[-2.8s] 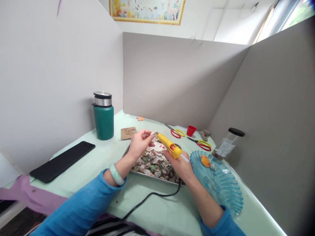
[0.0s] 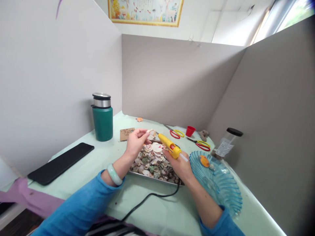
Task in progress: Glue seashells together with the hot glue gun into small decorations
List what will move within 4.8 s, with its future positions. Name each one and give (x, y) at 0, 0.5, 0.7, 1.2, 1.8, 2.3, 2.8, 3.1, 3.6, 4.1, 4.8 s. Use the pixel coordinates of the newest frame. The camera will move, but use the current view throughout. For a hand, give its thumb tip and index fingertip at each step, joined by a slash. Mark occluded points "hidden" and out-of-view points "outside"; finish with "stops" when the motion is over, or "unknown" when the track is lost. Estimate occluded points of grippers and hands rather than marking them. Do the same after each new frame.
yellow hot glue gun: (171, 147) (171, 147) (171, 147) (170, 149) (159, 155) (158, 161) stops
white seashell decoration: (152, 135) (152, 134) (151, 134) (151, 134) (149, 131) (157, 138) (161, 146) stops
left hand: (151, 133)/(148, 132) (151, 132)/(148, 132) (150, 132)/(147, 132) (150, 131)/(147, 132) (147, 129)/(145, 129) (155, 136)/(152, 137) (161, 142)/(163, 141) (162, 143)/(163, 142) (161, 142)/(162, 143) stops
right hand: (165, 150)/(166, 154) (165, 150)/(166, 154) (165, 150)/(167, 154) (164, 152)/(165, 153) (158, 160)/(161, 152) (165, 152)/(164, 149) (166, 147)/(167, 151) (167, 148)/(167, 152) (168, 147)/(169, 149) (168, 147)/(168, 149) (171, 146)/(171, 151)

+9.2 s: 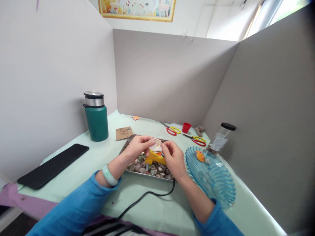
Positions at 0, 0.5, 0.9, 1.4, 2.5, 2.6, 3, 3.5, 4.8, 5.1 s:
right hand: (163, 145)/(162, 147) (164, 146)/(163, 150) (163, 147)/(163, 151) (164, 146)/(165, 151) (164, 147)/(166, 152) (164, 147)/(166, 152) (165, 147)/(166, 152) (165, 147)/(166, 152) (165, 145)/(164, 148) (165, 145)/(164, 147)

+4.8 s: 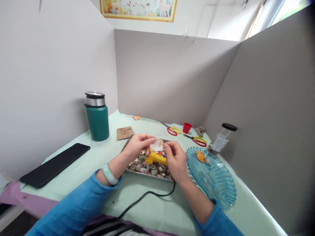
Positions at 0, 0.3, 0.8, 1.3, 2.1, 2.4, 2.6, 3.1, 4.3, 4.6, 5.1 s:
left hand: (155, 140)/(156, 142) (155, 141)/(156, 144) (157, 145)/(158, 142) (156, 141)/(155, 142) (157, 142)/(157, 146) (159, 146)/(157, 147) (158, 145)/(155, 147) (159, 144)/(158, 143) (158, 143)/(159, 141) (158, 144)/(159, 143) (160, 146)/(161, 144)
right hand: (166, 145)/(165, 148) (166, 145)/(165, 147) (167, 144)/(166, 145) (163, 146)/(162, 151) (165, 145)/(165, 152) (164, 145)/(165, 153) (164, 145)/(163, 153) (163, 145)/(163, 152) (160, 148)/(161, 155) (165, 144)/(164, 144) (165, 144)/(164, 148)

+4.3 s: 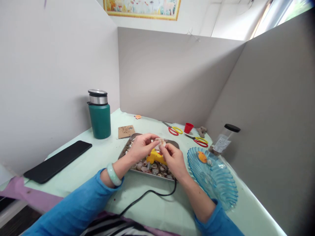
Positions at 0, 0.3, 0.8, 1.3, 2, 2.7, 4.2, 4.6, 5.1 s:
white seashell decoration: (161, 144) (161, 144) (160, 146) (160, 147) (160, 147) (160, 147) (158, 148) (160, 146) (156, 136)
left hand: (160, 142)/(160, 140) (160, 143)/(160, 142) (162, 145)/(162, 144) (161, 146)/(162, 145) (162, 146)/(163, 145) (161, 143)/(160, 144) (160, 143)/(158, 145) (160, 142)/(161, 142) (154, 134)/(152, 135)
right hand: (161, 147)/(163, 154) (167, 144)/(166, 144) (167, 144)/(166, 148) (166, 144)/(165, 149) (167, 144)/(166, 149) (168, 144)/(165, 143) (164, 145)/(162, 150) (166, 144)/(164, 149) (161, 153)/(163, 150)

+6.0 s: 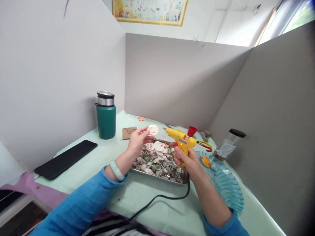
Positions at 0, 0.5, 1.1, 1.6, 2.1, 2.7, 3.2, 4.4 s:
yellow hot glue gun: (182, 140) (169, 146) (167, 148) (170, 146) stops
white seashell decoration: (153, 130) (154, 131) (154, 132) stops
left hand: (151, 130)/(150, 129) (152, 131)/(151, 129) (154, 132)/(152, 130) (154, 135)/(154, 134) (155, 135)/(153, 135) (155, 135)/(155, 134) (155, 136)/(155, 133) (158, 138)/(157, 130)
right hand: (176, 147)/(171, 145) (164, 154)/(163, 153) (162, 156)/(162, 155) (165, 153)/(164, 152) stops

